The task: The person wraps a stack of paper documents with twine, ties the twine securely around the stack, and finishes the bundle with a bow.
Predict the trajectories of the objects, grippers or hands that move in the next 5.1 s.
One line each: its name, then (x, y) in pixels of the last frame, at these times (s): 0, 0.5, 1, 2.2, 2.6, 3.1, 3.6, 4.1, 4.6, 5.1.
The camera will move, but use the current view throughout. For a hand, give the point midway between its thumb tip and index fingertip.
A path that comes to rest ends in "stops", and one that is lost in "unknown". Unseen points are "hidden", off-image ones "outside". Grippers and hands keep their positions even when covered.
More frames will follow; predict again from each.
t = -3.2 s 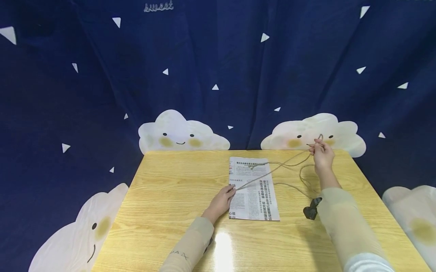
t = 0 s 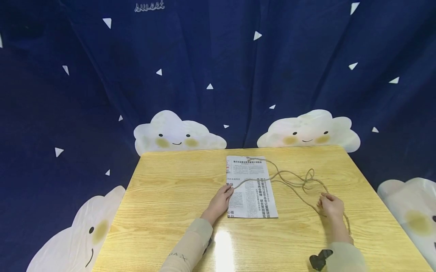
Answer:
brown twine: (294, 183) (295, 185) (295, 185) (279, 179) (279, 180) (278, 179) (280, 181) (281, 183) (274, 186) (275, 188)
right hand: (327, 197) (346, 209) (350, 201) (278, 171) (271, 168) (269, 170) (258, 179) (253, 187) (274, 173) (281, 183)

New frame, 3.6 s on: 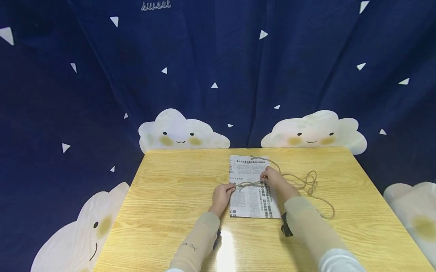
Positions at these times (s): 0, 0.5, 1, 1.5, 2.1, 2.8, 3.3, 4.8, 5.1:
brown twine: (283, 181) (285, 184) (277, 187) (278, 188) (275, 192) (271, 200) (268, 202) (254, 185) (250, 190)
left hand: (237, 186) (238, 187) (245, 192) (246, 197) (232, 199) (201, 197) (216, 193) (195, 182) (187, 187)
right hand: (261, 180) (256, 187) (278, 174) (284, 184) (300, 175) (326, 183) unknown

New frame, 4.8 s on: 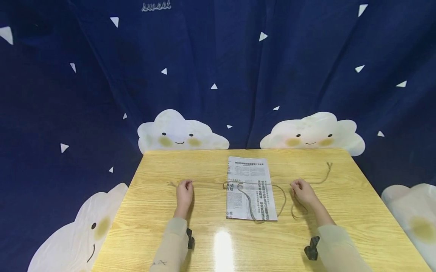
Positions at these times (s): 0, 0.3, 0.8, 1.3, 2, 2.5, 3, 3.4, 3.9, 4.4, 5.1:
left hand: (194, 182) (186, 187) (220, 187) (228, 192) (231, 193) (231, 195) (231, 195) (230, 192) (228, 192) (214, 189) (215, 185)
right hand: (293, 184) (296, 188) (273, 186) (269, 194) (255, 212) (249, 223) (263, 202) (266, 198) (282, 196) (297, 183) (292, 186)

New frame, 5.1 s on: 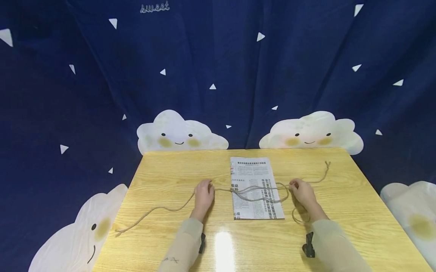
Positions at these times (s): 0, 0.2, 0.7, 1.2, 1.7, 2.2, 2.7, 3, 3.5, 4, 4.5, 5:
left hand: (214, 185) (229, 191) (230, 193) (210, 188) (201, 188) (232, 191) (225, 195) (218, 193) (223, 192) (243, 210) (237, 207) (226, 192)
right hand: (291, 185) (285, 186) (284, 189) (289, 189) (292, 190) (279, 190) (281, 190) (285, 189) (283, 182) (271, 179) (271, 185) (267, 196)

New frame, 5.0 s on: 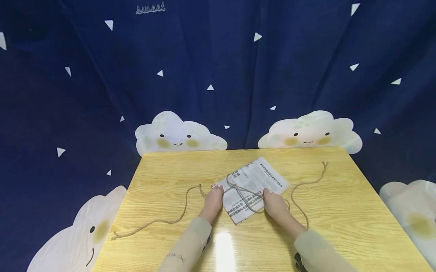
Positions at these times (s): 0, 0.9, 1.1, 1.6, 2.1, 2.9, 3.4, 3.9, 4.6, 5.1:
left hand: (225, 192) (223, 191) (225, 194) (223, 204) (219, 194) (213, 192) (217, 194) (215, 196) (218, 189) (213, 190)
right hand: (266, 197) (272, 194) (277, 188) (281, 188) (279, 196) (285, 195) (286, 194) unknown

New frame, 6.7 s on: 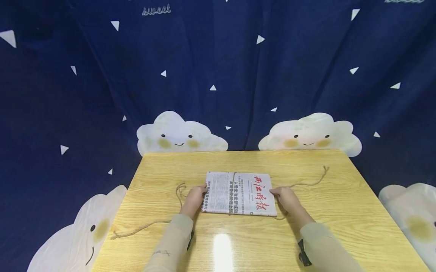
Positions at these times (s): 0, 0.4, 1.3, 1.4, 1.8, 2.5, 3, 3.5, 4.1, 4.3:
left hand: (209, 188) (209, 188) (204, 189) (199, 188) (195, 188) (188, 185) (215, 167) (234, 186) (227, 191) (224, 192)

